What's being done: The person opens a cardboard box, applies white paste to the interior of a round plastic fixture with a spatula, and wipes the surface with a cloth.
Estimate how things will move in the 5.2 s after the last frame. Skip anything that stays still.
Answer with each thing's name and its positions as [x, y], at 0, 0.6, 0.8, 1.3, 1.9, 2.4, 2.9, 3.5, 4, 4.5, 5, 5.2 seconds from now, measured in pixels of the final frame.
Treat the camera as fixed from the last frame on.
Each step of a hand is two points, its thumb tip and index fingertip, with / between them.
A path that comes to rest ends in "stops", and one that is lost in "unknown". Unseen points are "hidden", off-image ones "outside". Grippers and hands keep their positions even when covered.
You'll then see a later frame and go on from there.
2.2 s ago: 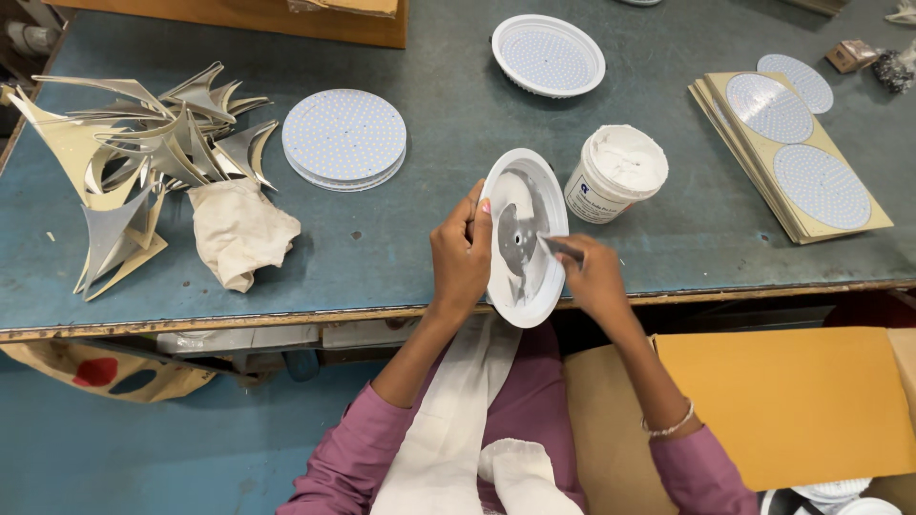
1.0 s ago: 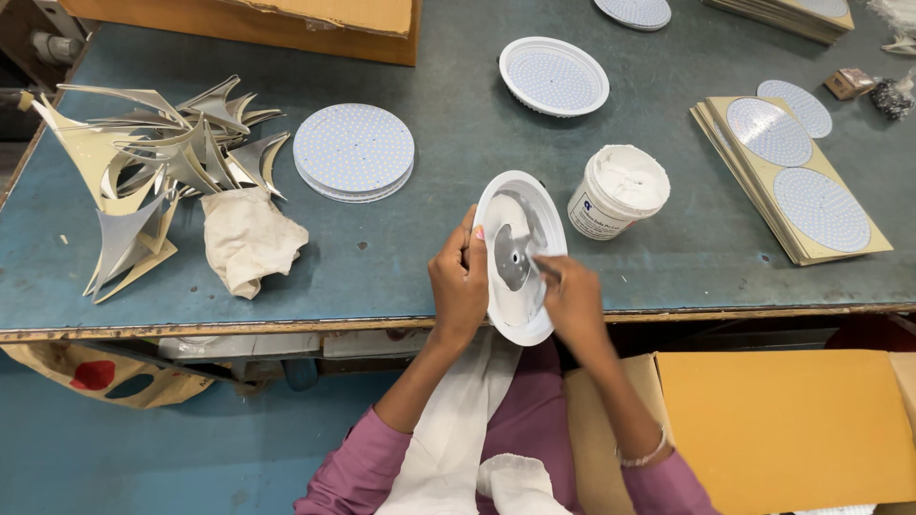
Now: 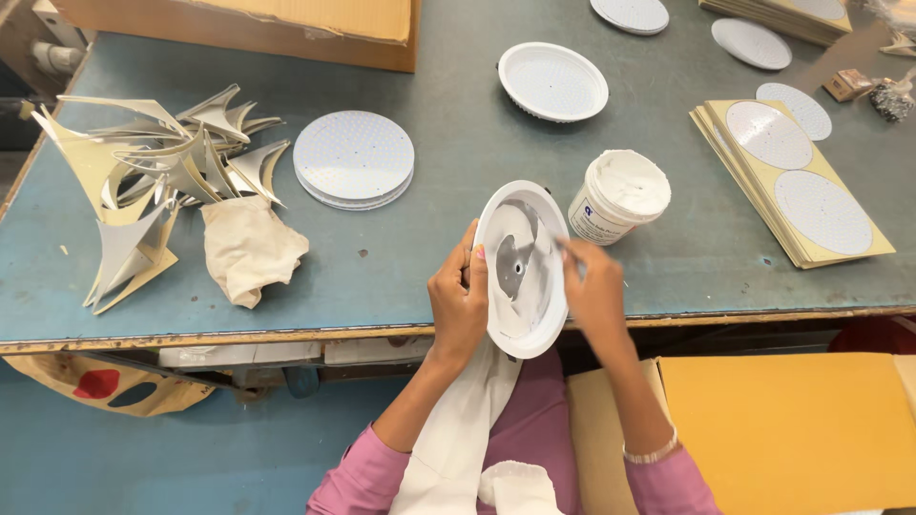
round white plastic fixture housing: [521, 267] [523, 272] [522, 272] [522, 270] [521, 272] [523, 277] [529, 280] [535, 284] [534, 281] [531, 282] stops
flat metal spatula: [564, 249] [542, 302] [545, 232] [505, 313] [517, 301] [546, 229] [579, 252] [555, 257] [530, 228] [523, 353] [579, 300] [569, 309]
left hand: [480, 249]/[476, 222] [474, 249]/[476, 225] [477, 249]/[484, 244] [469, 245]/[474, 226] [468, 248]/[475, 230] [478, 254]/[483, 234] [488, 262]/[486, 233] [491, 259]/[493, 233] [486, 251]/[491, 227] [469, 241]/[471, 270] [473, 246]/[473, 280] [473, 247]/[474, 279]
right hand: [564, 258]/[556, 238] [554, 310]/[535, 287] [550, 237]/[537, 220] [520, 328]/[500, 305] [535, 319]/[516, 294] [558, 241]/[552, 221] [572, 257]/[575, 257] [546, 265]/[557, 266] [524, 236]/[532, 228] [526, 351]/[503, 332] [595, 312]/[580, 294] [578, 327]/[566, 305]

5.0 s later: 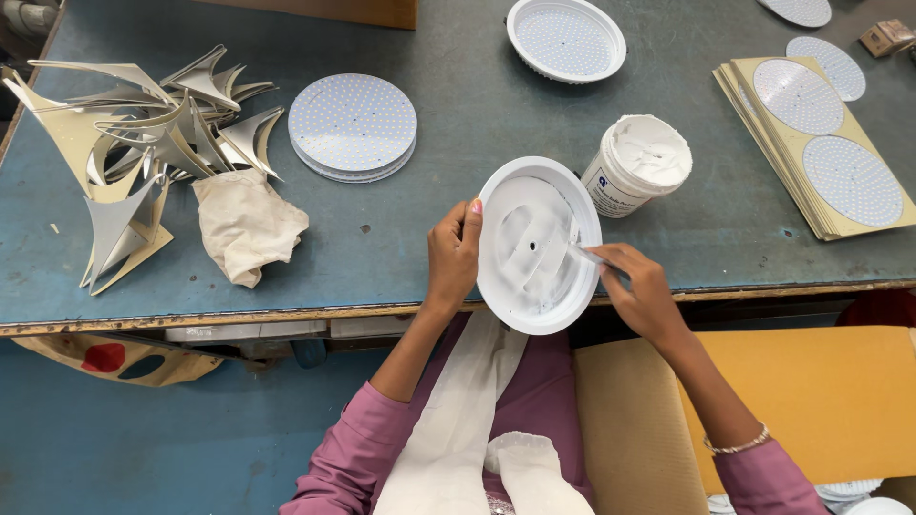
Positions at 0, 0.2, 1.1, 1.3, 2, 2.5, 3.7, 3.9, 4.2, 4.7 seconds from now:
round white plastic fixture housing: [537, 245] [535, 246] [539, 245] [538, 242] [539, 243] [531, 242] [516, 247] stops
flat metal spatula: [588, 257] [577, 266] [570, 268] [547, 311] [563, 266] [551, 270] [668, 123] [669, 122] [573, 209] [559, 247]
left hand: [476, 202]/[477, 238] [477, 203]/[478, 237] [486, 207]/[494, 188] [486, 205]/[494, 185] [485, 206]/[491, 186] [465, 205]/[474, 229] [438, 214]/[444, 249] [438, 215]/[450, 244] [442, 217]/[452, 246] [442, 224]/[452, 250]
right hand: [604, 270]/[589, 251] [586, 285]/[574, 262] [579, 280]/[565, 261] [554, 311]/[541, 292] [562, 273]/[547, 246] [556, 283]/[543, 260] [666, 126]/[690, 95] [667, 123]/[690, 100] [581, 220]/[573, 196] [568, 260]/[551, 244]

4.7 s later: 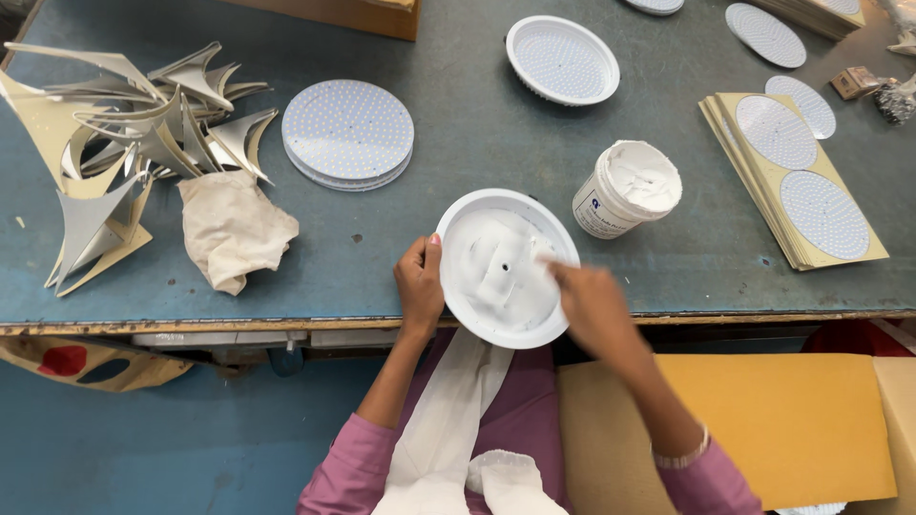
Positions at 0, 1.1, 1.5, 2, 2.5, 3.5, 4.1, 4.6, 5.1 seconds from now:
flat metal spatula: [548, 265] [520, 308] [467, 260] [554, 295] [529, 241] [534, 232] [539, 241] [534, 304] [470, 290]
right hand: [557, 277]/[541, 261] [517, 326]/[522, 323] [489, 259]/[468, 245] [579, 301]/[543, 287] [537, 264]/[532, 254] [538, 242]/[528, 229] [552, 252]/[538, 235] [531, 314]/[526, 301] [473, 296]/[481, 296]

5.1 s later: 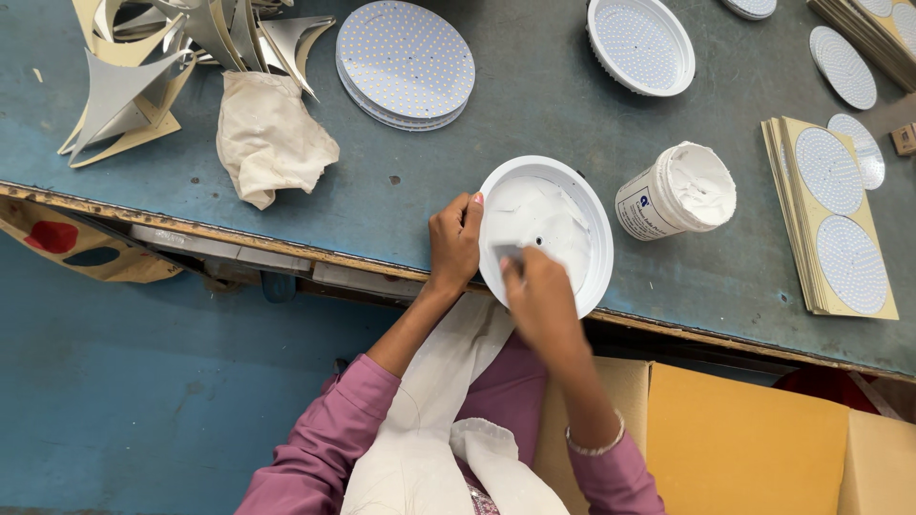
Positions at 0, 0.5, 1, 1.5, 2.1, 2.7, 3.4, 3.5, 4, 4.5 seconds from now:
round white plastic fixture housing: [544, 239] [673, 270] stops
flat metal spatula: [510, 257] [550, 268] [643, 249] [653, 166] [679, 184] [743, 144] [723, 172] [724, 169] [719, 164] [743, 145]
round LED board with metal back: [405, 60] [405, 60] [419, 49] [556, 147] [587, 227] [580, 188] [529, 172] [533, 173] [560, 184] [574, 195]
left hand: [476, 195]/[474, 226] [487, 178]/[446, 138] [460, 110]/[435, 53] [491, 79]/[466, 134] [500, 182]/[583, 186] [481, 167]/[549, 150] [437, 155]/[496, 135] [441, 154]/[502, 131] [469, 156]/[530, 141] [489, 165]/[549, 160]
right hand: [512, 264]/[519, 266] [556, 284]/[550, 261] [639, 253]/[643, 241] [672, 182]/[670, 170] [701, 199]/[684, 185] [748, 146]/[751, 133] [714, 176]/[721, 150] [712, 174]/[723, 149] [710, 159]/[724, 152] [748, 137]/[763, 128]

